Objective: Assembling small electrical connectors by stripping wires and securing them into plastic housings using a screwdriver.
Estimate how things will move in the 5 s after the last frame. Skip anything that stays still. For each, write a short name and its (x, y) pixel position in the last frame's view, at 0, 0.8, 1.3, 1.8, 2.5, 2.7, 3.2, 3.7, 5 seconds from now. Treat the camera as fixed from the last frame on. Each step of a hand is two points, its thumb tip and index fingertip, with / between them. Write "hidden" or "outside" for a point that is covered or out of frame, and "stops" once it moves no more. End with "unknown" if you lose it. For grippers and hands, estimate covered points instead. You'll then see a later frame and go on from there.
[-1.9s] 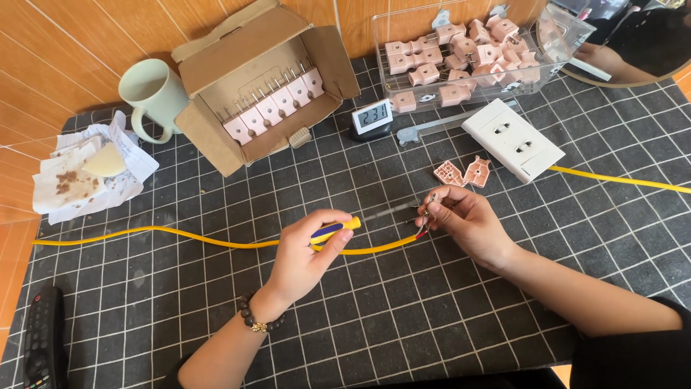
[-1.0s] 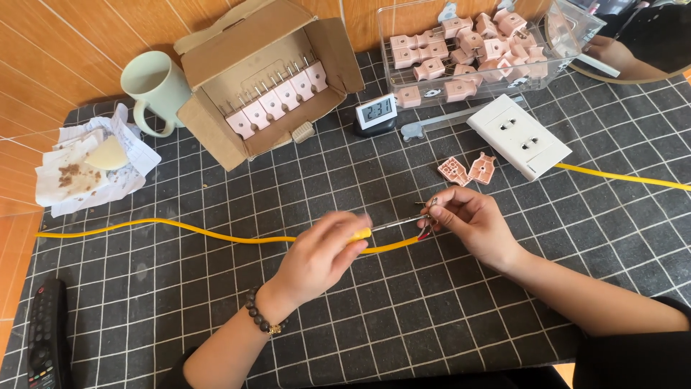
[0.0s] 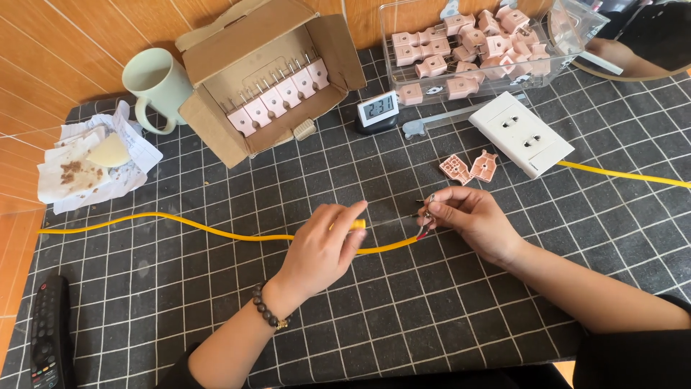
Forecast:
yellow and blue screwdriver: (360, 224) (361, 260) (362, 264) (367, 271) (364, 266) (360, 256) (364, 232) (369, 235) (365, 218)
left hand: (365, 234)/(369, 211) (377, 252)/(377, 243) (379, 255)/(379, 247) (381, 259)/(382, 252) (382, 260)/(382, 247) (376, 256)/(366, 235) (358, 236)/(367, 224) (363, 240)/(374, 237) (358, 224)/(365, 218)

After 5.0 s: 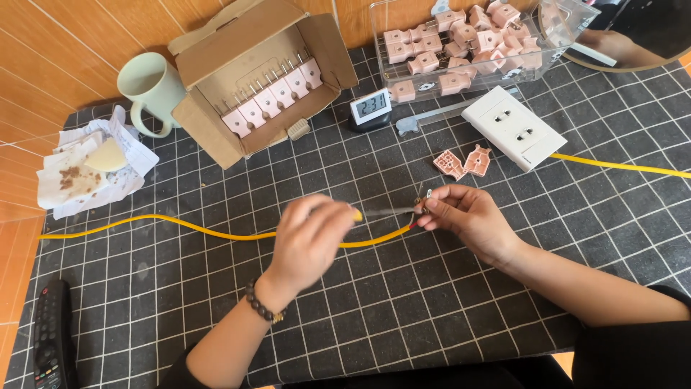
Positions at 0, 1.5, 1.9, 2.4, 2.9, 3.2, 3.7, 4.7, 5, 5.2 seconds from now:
yellow and blue screwdriver: (356, 215) (339, 210) stops
yellow electrical cable: (230, 237) (230, 240) (231, 240) (232, 240) (235, 239) (230, 240) (228, 242) (226, 250) stops
pink ribbed plug housing half: (448, 164) (448, 164) (448, 164) (448, 164) (448, 164) (448, 164) (439, 172) (423, 183) (415, 189) (413, 192)
left hand: (350, 221)/(357, 215) (374, 246)/(380, 237) (375, 247)/(380, 239) (375, 248)/(381, 240) (376, 247)/(382, 239) (371, 238)/(375, 225) (373, 242)/(378, 229) (367, 235)/(378, 221) stops
right hand: (428, 201)/(423, 201) (431, 213)/(423, 199) (432, 208)/(427, 203) (429, 217)/(424, 204) (430, 231)/(433, 191) (462, 168)/(459, 147) (442, 185)/(444, 162) (420, 187)/(411, 178) (413, 202)/(400, 176) (411, 204)/(399, 176)

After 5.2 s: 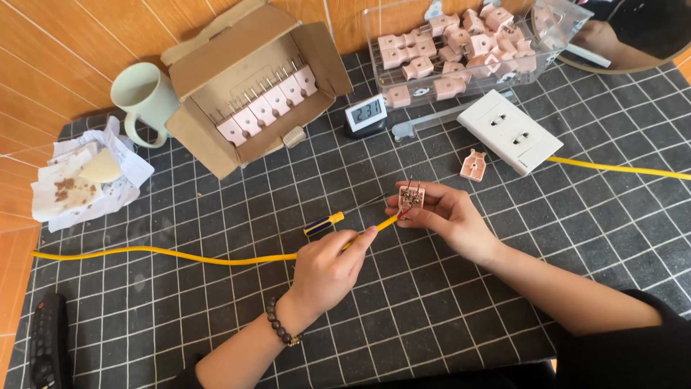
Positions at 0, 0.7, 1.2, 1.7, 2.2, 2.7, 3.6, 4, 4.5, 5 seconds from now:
yellow electrical cable: (226, 263) (227, 276) (224, 265) (226, 264) (210, 260) (216, 261) (210, 260) (224, 264) stops
pink ribbed plug housing half: (410, 200) (414, 203) (406, 216) (405, 222) (407, 230) (404, 220) (402, 219) (405, 221) (404, 227) (407, 230)
pink plug cover half: (473, 165) (473, 165) (473, 165) (473, 165) (414, 170) (358, 175) (320, 209) (393, 232) (398, 227) (405, 225)
left hand: (359, 245)/(377, 230) (368, 257)/(388, 240) (381, 232)/(387, 211) (402, 208)/(407, 206) (470, 183)/(473, 176) (360, 173)/(353, 174) (327, 223)/(327, 195) (395, 255)/(397, 229) (402, 249)/(408, 229) (409, 255)/(415, 234)
right hand: (408, 213)/(396, 184) (412, 197)/(398, 185) (401, 211)/(390, 204) (391, 220)/(383, 220) (381, 219)/(394, 238) (396, 216)/(384, 217) (397, 215)/(384, 216) (393, 221)/(384, 212) (400, 241)/(381, 214) (391, 244)/(383, 217)

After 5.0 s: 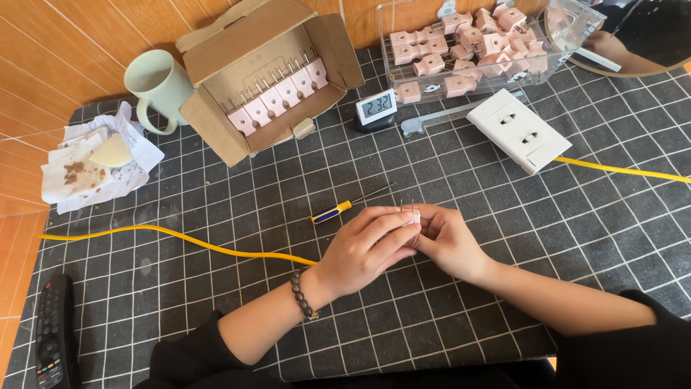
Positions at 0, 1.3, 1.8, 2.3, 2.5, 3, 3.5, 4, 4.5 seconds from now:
yellow and blue screwdriver: (343, 206) (343, 206) (343, 206) (343, 206) (343, 206) (340, 191) (336, 173) (363, 219) (374, 226)
yellow electrical cable: (230, 253) (220, 245) (225, 245) (226, 243) (227, 243) (226, 244) (229, 235) stops
pink ribbed plug housing half: (413, 221) (386, 320) (404, 238) (404, 221) (402, 221) (408, 212) (419, 198) stops
pink plug cover half: (411, 218) (386, 320) (404, 236) (403, 220) (401, 220) (407, 211) (419, 196) (416, 197) (414, 198)
left hand: (414, 247)/(421, 226) (381, 232)/(385, 232) (379, 213)/(383, 207) (397, 228)/(399, 225) (396, 227)/(391, 215) (370, 214)/(378, 183) (322, 189)/(332, 164) (363, 226)/(361, 217) (371, 237)/(372, 232)
right hand: (397, 236)/(389, 211) (386, 312)/(371, 307) (389, 252)/(380, 227) (394, 235)/(390, 205) (390, 236)/(385, 205) (396, 226)/(388, 205) (413, 207)/(400, 192) (409, 210)/(398, 192) (407, 210)/(399, 195)

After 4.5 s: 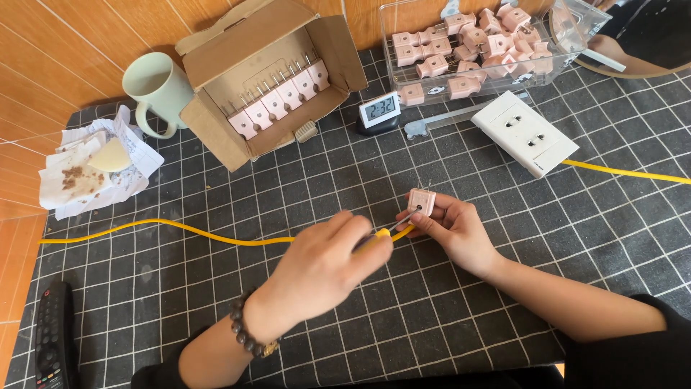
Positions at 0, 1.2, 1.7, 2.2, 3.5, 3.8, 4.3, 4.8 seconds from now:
yellow and blue screwdriver: (381, 233) (390, 238) (382, 233) (369, 232) (389, 235) (376, 234) (377, 247) (363, 218)
left hand: (378, 245)/(379, 240) (398, 261)/(390, 249) (380, 247)/(373, 244) (384, 248)/(372, 217) (382, 247)/(380, 257) (367, 248)/(370, 231) (389, 249)/(388, 239) (356, 229)/(361, 213)

